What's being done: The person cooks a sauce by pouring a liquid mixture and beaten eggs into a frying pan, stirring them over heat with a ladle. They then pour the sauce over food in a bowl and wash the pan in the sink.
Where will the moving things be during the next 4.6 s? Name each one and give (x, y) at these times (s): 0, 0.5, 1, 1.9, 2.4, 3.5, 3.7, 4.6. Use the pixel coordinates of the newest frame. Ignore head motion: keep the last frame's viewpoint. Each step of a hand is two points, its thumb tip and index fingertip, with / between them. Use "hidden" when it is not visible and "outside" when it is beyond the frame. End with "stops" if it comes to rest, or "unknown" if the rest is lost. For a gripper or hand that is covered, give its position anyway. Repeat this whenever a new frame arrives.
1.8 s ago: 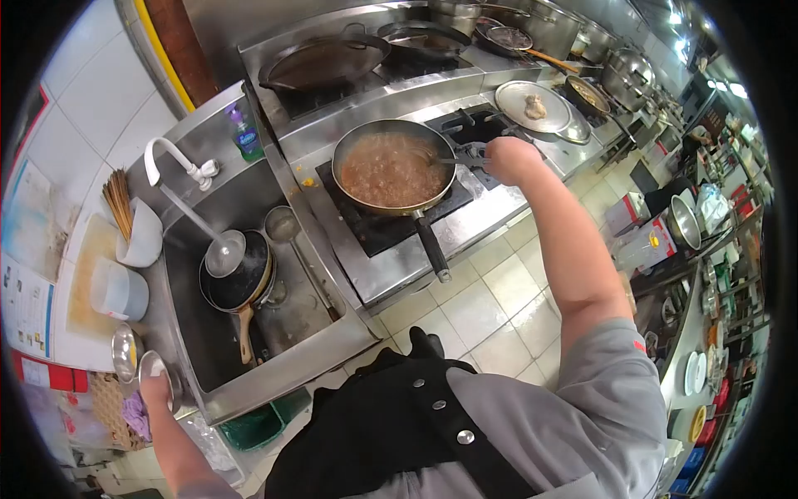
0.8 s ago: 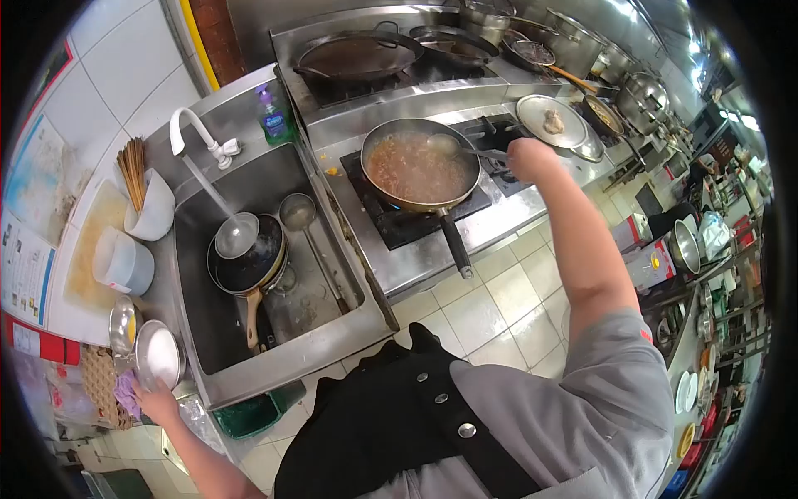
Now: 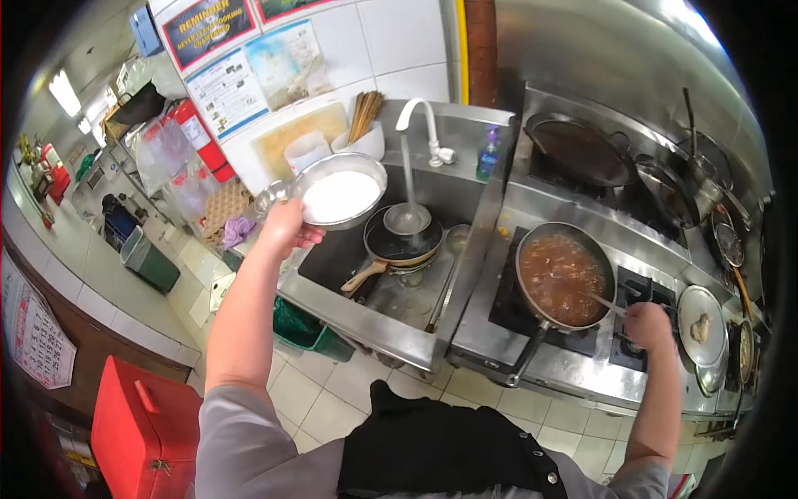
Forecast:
steel bowl of white mixture: (338, 191) (518, 156) (567, 189) (576, 195) (579, 193) stops
long steel ladle: (598, 299) (601, 316) (610, 301) (612, 301) (605, 310) (595, 299) (607, 292) (610, 293)
left hand: (300, 203)/(315, 217) (477, 150)/(484, 170) (540, 175)/(538, 196) (549, 181)/(544, 206) (555, 178)/(538, 188) (555, 176)/(543, 182) (560, 177)/(542, 185) (545, 182)/(544, 184)
right hand: (628, 322)/(631, 317) (633, 326)/(636, 328) (626, 319)/(630, 318) (627, 319)/(631, 318) (626, 321)/(630, 323) (612, 312)/(616, 314) (624, 313)/(629, 314) (626, 316)/(631, 315)

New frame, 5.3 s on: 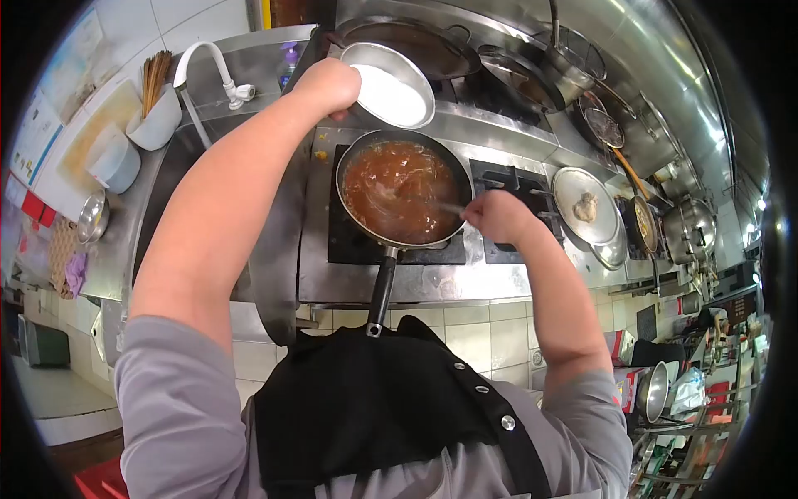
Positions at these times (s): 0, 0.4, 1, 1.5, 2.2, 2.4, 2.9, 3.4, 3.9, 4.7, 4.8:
steel bowl of white mixture: (388, 86) (388, 87) (387, 84) (391, 87) (398, 91) (403, 92) (400, 88) (365, 70) (120, 202) (97, 270) (95, 268)
long steel ladle: (443, 207) (444, 219) (445, 222) (447, 199) (446, 218) (453, 196) (471, 199) (449, 223) (452, 197) (450, 219) (457, 200)
left hand: (349, 80)/(347, 104) (349, 81)/(345, 102) (342, 100)/(341, 100) (349, 87)/(346, 101) (351, 88)/(352, 92) (361, 88)/(355, 93) (361, 80)/(354, 82) (328, 74)/(329, 91) (105, 233)/(124, 237) (99, 292)/(107, 288) (94, 292)/(105, 290)
right hand: (468, 218)/(472, 216) (482, 227)/(488, 223) (487, 227)/(490, 225) (474, 214)/(481, 210) (483, 226)/(487, 224) (482, 212)/(486, 211) (499, 214)/(504, 213) (486, 230)/(490, 226) (483, 219)/(486, 214) (497, 231)/(503, 227) (484, 216)/(491, 214)

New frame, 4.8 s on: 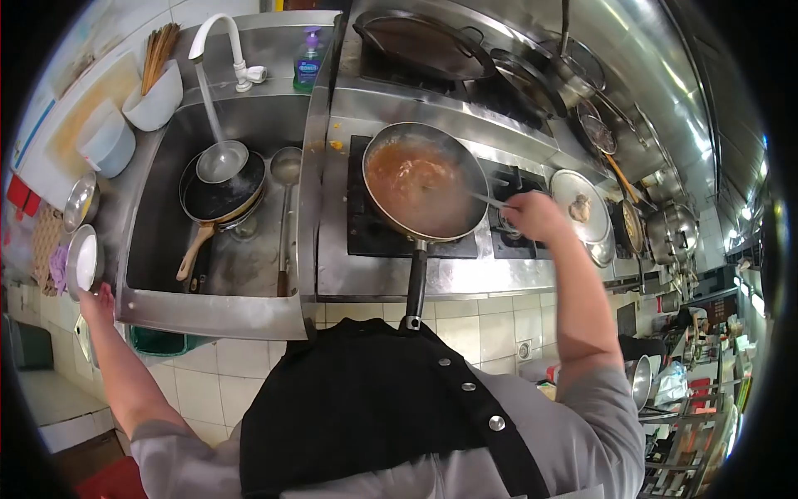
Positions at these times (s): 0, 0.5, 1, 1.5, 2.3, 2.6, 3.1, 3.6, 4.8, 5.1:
long steel ladle: (480, 197) (483, 214) (467, 206) (485, 183) (481, 219) (489, 212) (475, 224) (470, 205) (471, 221) (478, 220)
left hand: (82, 288)/(94, 286) (51, 331)/(59, 310) (423, 278)/(422, 291) (413, 278)/(408, 295) (409, 279)/(401, 298) (411, 274)/(403, 298) (408, 279)/(403, 299) (278, 380)/(283, 392) (257, 410)/(255, 421) (257, 407)/(257, 418)
right hand: (506, 213)/(511, 212) (529, 219)/(527, 218) (500, 211)/(500, 205) (517, 200)/(518, 195) (530, 222)/(530, 219) (531, 217)/(532, 213) (515, 221)/(520, 218) (495, 218)/(495, 211) (520, 226)/(519, 221) (526, 223)/(526, 221)

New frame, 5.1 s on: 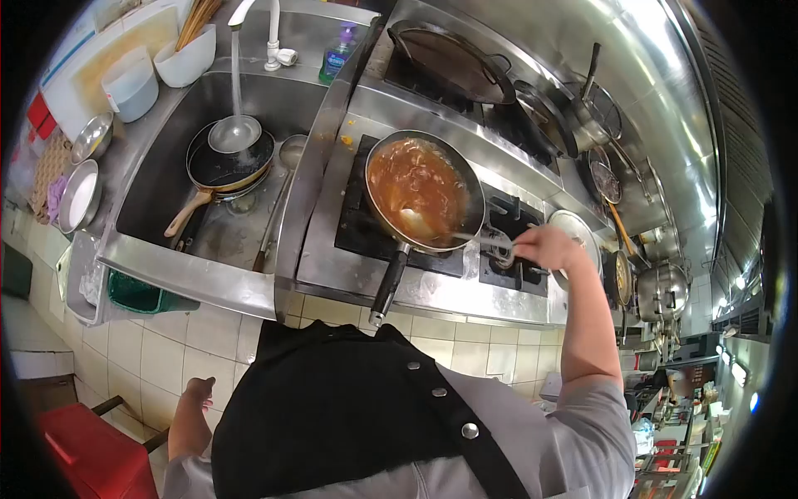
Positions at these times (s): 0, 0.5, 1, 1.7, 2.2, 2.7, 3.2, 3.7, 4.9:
long steel ladle: (469, 237) (460, 234) (461, 219) (488, 219) (478, 225) (465, 236) (462, 212) (493, 196) (545, 150)
left hand: (215, 382)/(212, 394) (215, 383)/(211, 394) (218, 377)/(211, 386) (218, 378)/(209, 387) (220, 383)/(209, 386) (225, 374)/(211, 382) (226, 376)/(210, 380) (229, 382)/(215, 387) (235, 383)/(221, 387)
right hand: (515, 249)/(516, 247) (501, 249)/(502, 245) (486, 237)/(487, 234) (517, 235)/(519, 233) (520, 239)/(523, 239) (510, 252)/(512, 250) (500, 240)/(502, 228) (525, 241)/(530, 226) (590, 228)/(598, 211)

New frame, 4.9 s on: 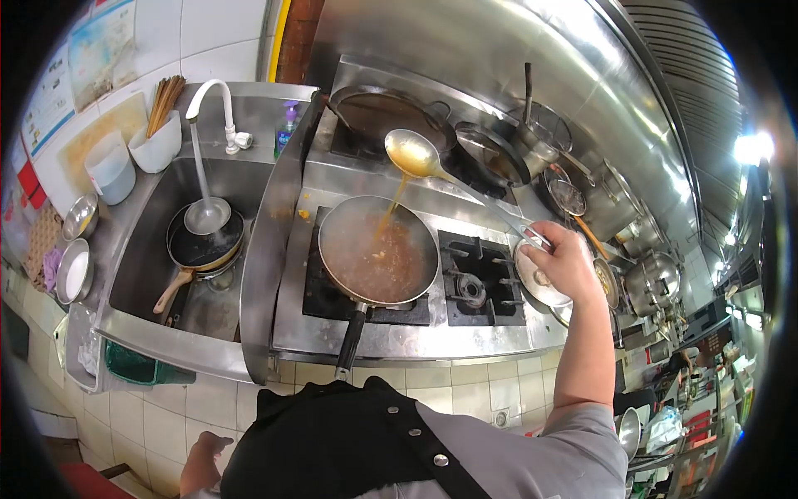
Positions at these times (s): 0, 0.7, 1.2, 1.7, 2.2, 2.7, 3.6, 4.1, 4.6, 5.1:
steel bowl for beaten egg: (81, 217) (81, 217) (81, 217) (81, 217) (81, 217) (79, 218) (199, 108) (361, 158) (410, 152) (407, 136)
long steel ladle: (469, 190) (479, 187) (442, 237) (427, 246) (415, 247) (410, 267) (436, 278) (480, 289) (492, 300) (494, 303)
left hand: (234, 446)/(221, 451) (234, 447)/(229, 455) (363, 268)/(376, 221) (323, 443)/(378, 377) (38, 228)/(56, 219) (67, 229)/(71, 233) (156, 121)/(156, 133) (330, 146)/(321, 153) (385, 130)/(375, 135) (385, 111)/(372, 115)
right hand: (527, 252)/(534, 233) (538, 246)/(544, 227) (508, 278)/(512, 259) (482, 289)/(486, 278) (452, 304)/(459, 300) (434, 332)/(457, 329) (455, 340)/(461, 335) (488, 374)/(496, 371) (487, 388)/(498, 387) (487, 393)/(498, 392)

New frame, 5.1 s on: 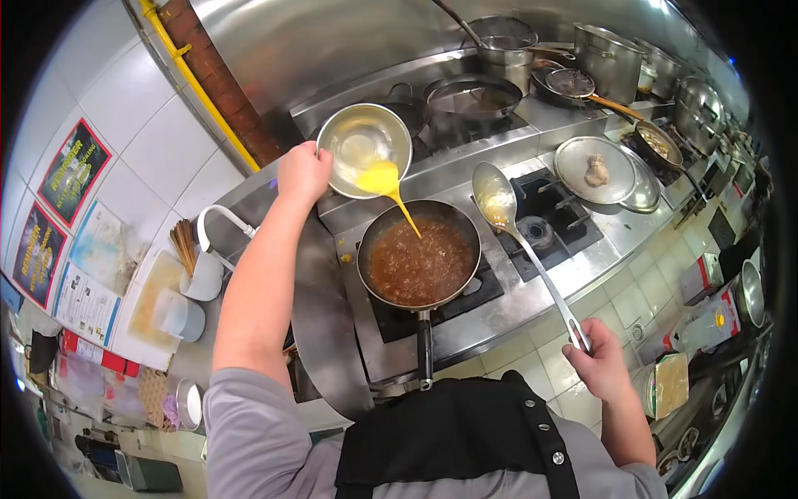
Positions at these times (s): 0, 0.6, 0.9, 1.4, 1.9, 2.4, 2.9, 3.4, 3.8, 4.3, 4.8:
steel bowl for beaten egg: (364, 151) (348, 157) (387, 124) (354, 126) (340, 126) (224, 262) (266, 335) stops
long steel ladle: (530, 253) (514, 244) (529, 250) (527, 253) (496, 253) (480, 261) (465, 248) (463, 251) (461, 256) (467, 239) (451, 280)
black-handled frying pan: (419, 254) (419, 254) (419, 254) (419, 254) (419, 254) (419, 254) (419, 254) (419, 254) (419, 261) (413, 274) (413, 274)
left hand: (325, 150)/(320, 159) (300, 159)/(298, 166) (341, 125)/(337, 132) (307, 126)/(302, 134) (275, 121)/(274, 115) (204, 282)/(214, 293) (261, 351)/(267, 350) (243, 415)/(268, 392) (435, 345)/(439, 356) (422, 382)/(428, 386) (391, 345)/(370, 310)
right hand: (564, 349)/(575, 344) (560, 337)/(570, 330) (573, 347)/(582, 338) (575, 350)/(584, 341) (552, 350)/(560, 341) (531, 351)/(537, 345) (493, 322)/(499, 320) (498, 314)/(496, 310) (499, 301)/(493, 296) (519, 289)/(517, 289) (518, 315)/(522, 303)

